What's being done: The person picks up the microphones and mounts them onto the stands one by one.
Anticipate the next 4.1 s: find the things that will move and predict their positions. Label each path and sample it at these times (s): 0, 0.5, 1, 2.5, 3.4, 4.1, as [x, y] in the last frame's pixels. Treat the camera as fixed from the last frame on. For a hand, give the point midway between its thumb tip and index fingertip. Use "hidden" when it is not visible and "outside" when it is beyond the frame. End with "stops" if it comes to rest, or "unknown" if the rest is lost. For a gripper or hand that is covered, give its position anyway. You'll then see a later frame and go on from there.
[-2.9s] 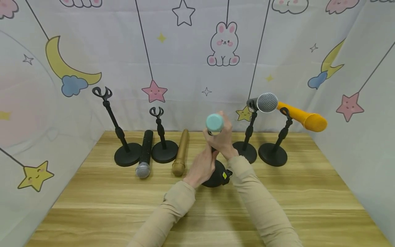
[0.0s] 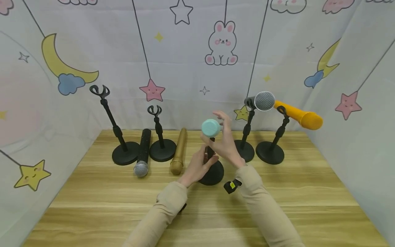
left hand: [213, 151] [212, 159] [213, 158] [210, 162] stops
right hand: [204, 124] [207, 142] [205, 149] stops

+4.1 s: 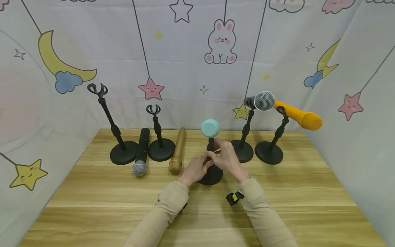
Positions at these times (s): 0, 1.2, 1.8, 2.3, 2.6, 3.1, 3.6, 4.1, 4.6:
mint green microphone: [210, 128] [210, 128] [210, 128] [210, 127] [211, 121] [217, 100] stops
left hand: [209, 162] [209, 162] [211, 160] [209, 163] [209, 163] [209, 163] [211, 153] [210, 147] [210, 147]
right hand: [205, 152] [205, 151] [203, 148] [206, 140] [206, 135] [207, 121] stops

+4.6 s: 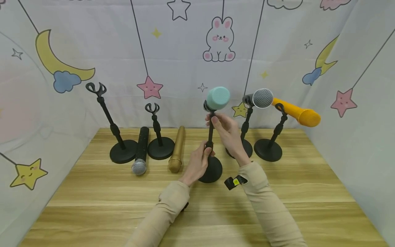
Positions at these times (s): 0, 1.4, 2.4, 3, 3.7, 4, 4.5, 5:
mint green microphone: [217, 99] [216, 99] [216, 99] [216, 99] [216, 99] [216, 99] [218, 94] [217, 86]
black microphone stand: [210, 145] [210, 144] [210, 144] [210, 144] [209, 145] [210, 144] [211, 140] [210, 132]
left hand: [209, 145] [208, 159] [208, 158] [206, 158] [208, 160] [207, 160] [206, 169] [206, 171]
right hand: [206, 118] [203, 147] [203, 146] [203, 146] [202, 146] [202, 146] [204, 142] [204, 133]

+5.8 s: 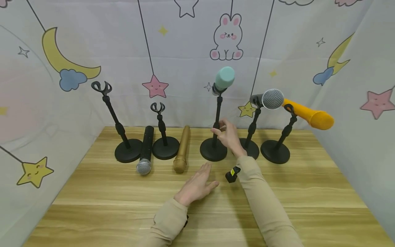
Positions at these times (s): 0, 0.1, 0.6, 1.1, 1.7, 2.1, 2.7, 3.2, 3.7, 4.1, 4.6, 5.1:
right hand: [210, 127] [210, 127] [210, 127] [214, 129] [213, 138] [205, 144] [187, 155] [181, 154] [179, 154] [179, 154] [183, 153] [186, 147]

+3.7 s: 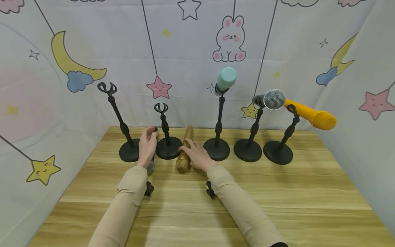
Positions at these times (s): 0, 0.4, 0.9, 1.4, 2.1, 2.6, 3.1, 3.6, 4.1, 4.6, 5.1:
gold microphone: [186, 150] [186, 150] [188, 149] [191, 145] [200, 143] [205, 141] [210, 139] [214, 135] [219, 133] [225, 128] [218, 127]
black microphone stand: [166, 132] [166, 132] [166, 132] [166, 132] [166, 132] [168, 134] [172, 139] [180, 145] [191, 151] [203, 158] [208, 160]
left hand: [153, 129] [154, 130] [155, 130] [157, 129] [162, 130] [164, 130] [170, 132] [179, 137] [191, 144] [204, 151] [209, 152]
right hand: [182, 154] [182, 154] [186, 153] [189, 147] [192, 142] [196, 139] [200, 136] [203, 134] [207, 129] [213, 123] [204, 122]

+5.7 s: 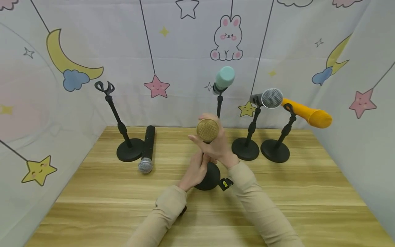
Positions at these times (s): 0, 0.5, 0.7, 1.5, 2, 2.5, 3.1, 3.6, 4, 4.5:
left hand: [209, 152] [209, 150] [209, 152] [209, 151] [209, 149] [209, 150] [209, 151] [209, 151] [209, 150] [210, 161]
right hand: [193, 125] [196, 123] [196, 124] [196, 124] [196, 125] [194, 128] [193, 132] [193, 132] [193, 133] [207, 136]

